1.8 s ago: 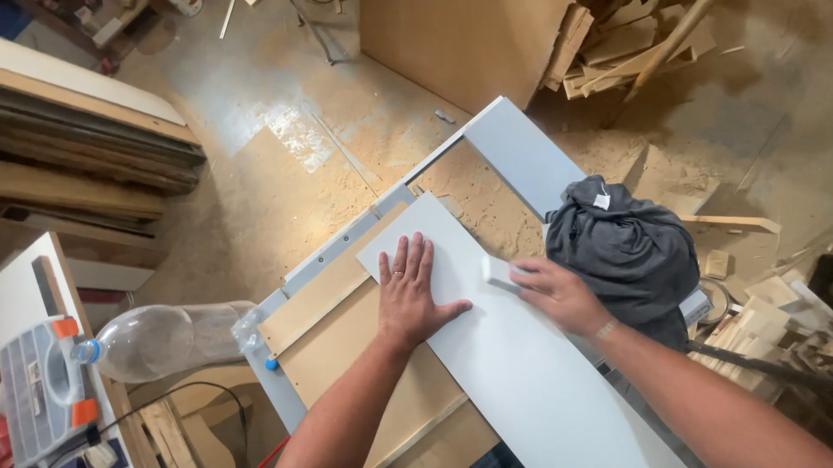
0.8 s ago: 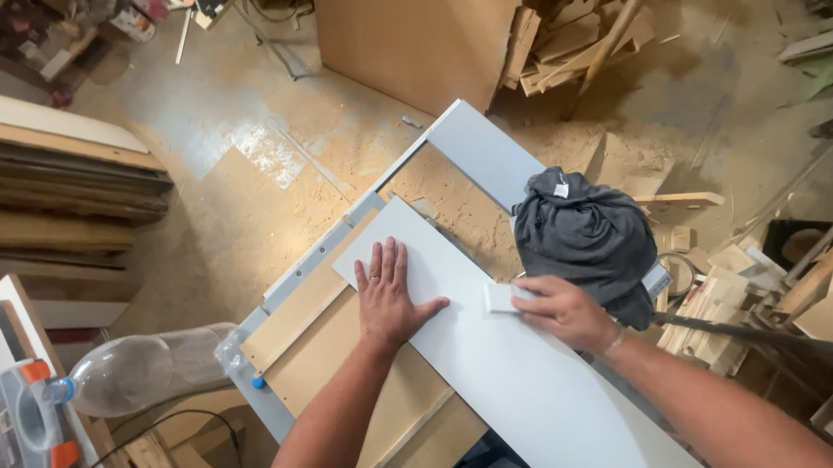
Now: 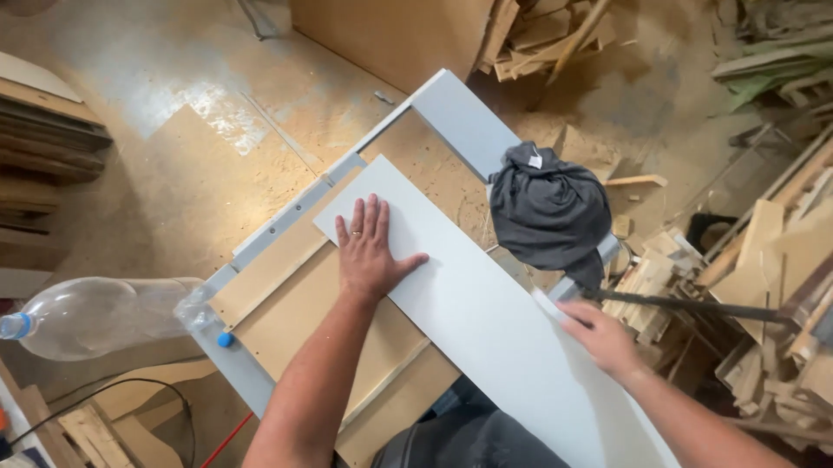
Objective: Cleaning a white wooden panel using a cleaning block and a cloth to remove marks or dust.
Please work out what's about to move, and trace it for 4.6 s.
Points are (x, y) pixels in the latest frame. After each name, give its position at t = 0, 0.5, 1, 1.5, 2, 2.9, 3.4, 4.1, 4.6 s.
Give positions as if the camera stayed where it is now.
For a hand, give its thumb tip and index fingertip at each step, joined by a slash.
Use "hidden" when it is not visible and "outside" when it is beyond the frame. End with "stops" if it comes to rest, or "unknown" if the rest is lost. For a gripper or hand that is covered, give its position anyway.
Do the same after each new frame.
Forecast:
long white wooden panel: (501, 334) (501, 334) (501, 334) (507, 334) (535, 333) (364, 303) (365, 279) (351, 266) (351, 266)
small white cleaning block: (549, 306) (644, 411) (608, 377) (629, 396) (663, 453) (677, 301) (568, 275) (430, 387) outside
left hand: (429, 257)/(387, 203) (426, 260)/(387, 206) (425, 262)/(386, 205) (479, 386)/(522, 365) (494, 385)/(512, 364) (299, 442)/(312, 423) (338, 360)/(346, 343) (447, 416)/(407, 369) outside
right hand: (562, 319)/(558, 307) (661, 425)/(651, 409) (626, 394)/(615, 375) (648, 413)/(637, 395) (718, 433)/(714, 412) (676, 323)/(686, 303) (586, 291)/(577, 272) (459, 376)/(442, 362) outside

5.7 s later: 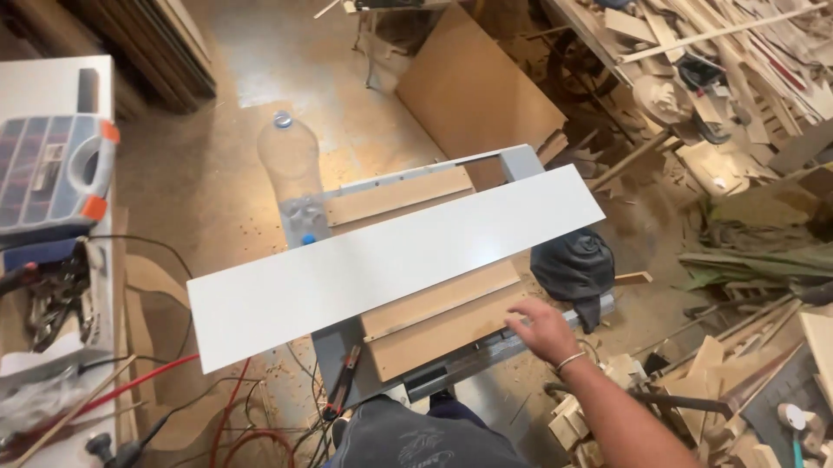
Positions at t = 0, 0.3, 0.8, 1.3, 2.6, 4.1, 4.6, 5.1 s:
long white wooden panel: (416, 251) (416, 251) (440, 243) (471, 232) (524, 223) (523, 229) (463, 255) (440, 264)
dark gray cloth: (574, 266) (567, 260) (600, 281) (574, 228) (372, 293) (471, 240) (406, 286) (603, 276)
right hand: (509, 321)/(508, 314) (575, 259)/(594, 246) (623, 265)/(630, 256) (578, 175)/(575, 163) (360, 280)/(349, 271) (449, 247)/(455, 226) (402, 290)/(391, 263) (647, 231)/(655, 241)

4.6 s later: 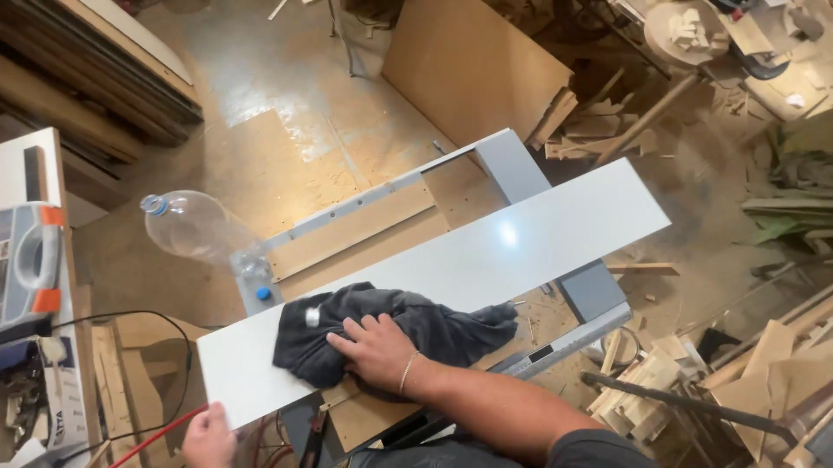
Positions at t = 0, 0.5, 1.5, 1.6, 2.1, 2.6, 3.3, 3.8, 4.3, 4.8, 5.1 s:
long white wooden panel: (449, 276) (418, 297) (376, 316) (382, 307) (402, 288) stops
dark gray cloth: (377, 331) (626, 268) (618, 282) (559, 287) (379, 297) (595, 248) (399, 303) (290, 363) (276, 382) outside (248, 461)
left hand: (213, 404)/(221, 419) (190, 436)/(165, 456) (254, 332)/(228, 360) (260, 328)/(240, 344) (361, 358)/(332, 330) (365, 358)/(324, 326) (457, 289)/(407, 252) (305, 350)/(293, 330) (276, 354)/(279, 355) outside (201, 413)/(211, 399)
right hand: (353, 356)/(336, 330) (667, 222)/(680, 231) (642, 277)/(646, 260) (564, 283)/(566, 256) (349, 328)/(341, 295) (615, 206)/(627, 199) (445, 259)/(446, 264) (420, 279)/(425, 253) (419, 281)/(425, 254) (422, 283)/(426, 256) (420, 273)/(427, 255)

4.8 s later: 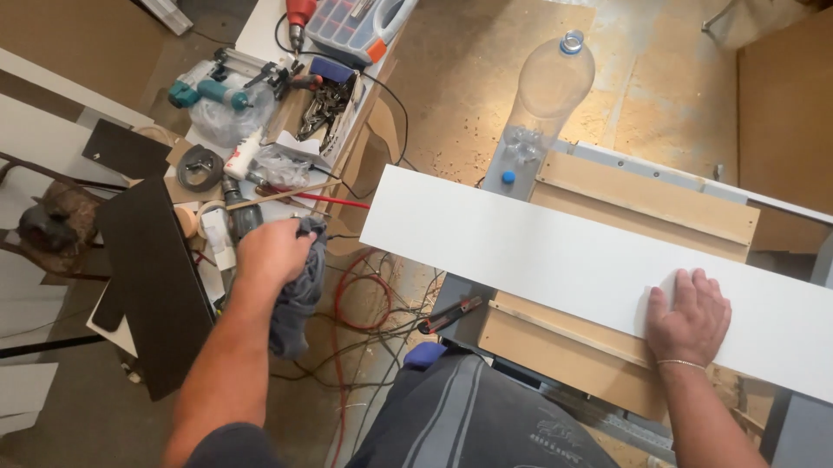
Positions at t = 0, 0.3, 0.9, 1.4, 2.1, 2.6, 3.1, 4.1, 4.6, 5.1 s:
long white wooden panel: (618, 276) (618, 276) (618, 276) (618, 276) (618, 276) (618, 276) (618, 276) (620, 294) (599, 263) (410, 129)
dark gray cloth: (297, 289) (463, 293) (627, 267) outside (686, 342) (457, 250) (232, 242) (210, 233) stops
left hand: (315, 233)/(299, 245) (474, 234)/(474, 229) (546, 298)/(546, 259) (548, 295)/(546, 260) (707, 355)/(676, 284) (416, 257)/(407, 237) (215, 226)/(171, 216) (375, 220)/(380, 225) (335, 284)/(342, 293) (174, 362)/(198, 340)
right hand: (658, 292)/(681, 273) (656, 280)/(676, 271) (612, 296)/(625, 251) outside (742, 351)/(706, 307) (618, 329)/(633, 286) (617, 324)/(634, 289) (643, 348)/(623, 352) (743, 300)/(724, 285) (398, 225)/(414, 227)

